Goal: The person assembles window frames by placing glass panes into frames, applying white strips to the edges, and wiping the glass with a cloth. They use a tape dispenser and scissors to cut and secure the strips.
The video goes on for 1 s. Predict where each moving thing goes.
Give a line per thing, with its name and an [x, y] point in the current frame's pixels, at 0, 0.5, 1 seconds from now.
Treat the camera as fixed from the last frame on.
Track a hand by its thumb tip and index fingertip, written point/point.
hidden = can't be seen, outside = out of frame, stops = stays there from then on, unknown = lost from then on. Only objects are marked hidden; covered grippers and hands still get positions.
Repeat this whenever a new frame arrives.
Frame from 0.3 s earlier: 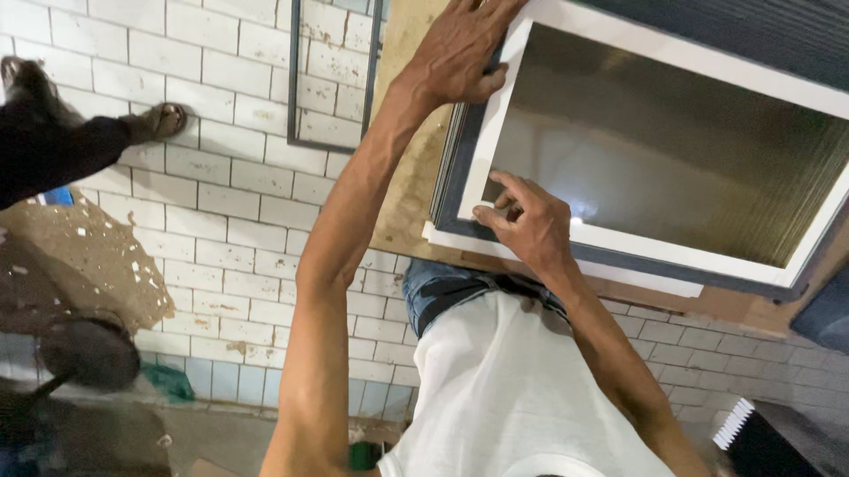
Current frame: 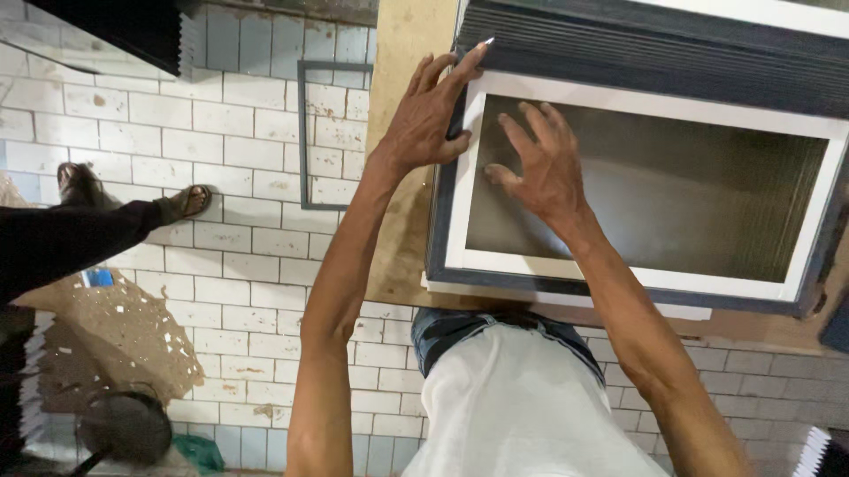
left hand: [465, 138]/[477, 46] [480, 100]/[478, 97] [469, 77]/[476, 73]
right hand: [487, 176]/[502, 118] [475, 176]/[482, 115] [474, 178]/[482, 120]

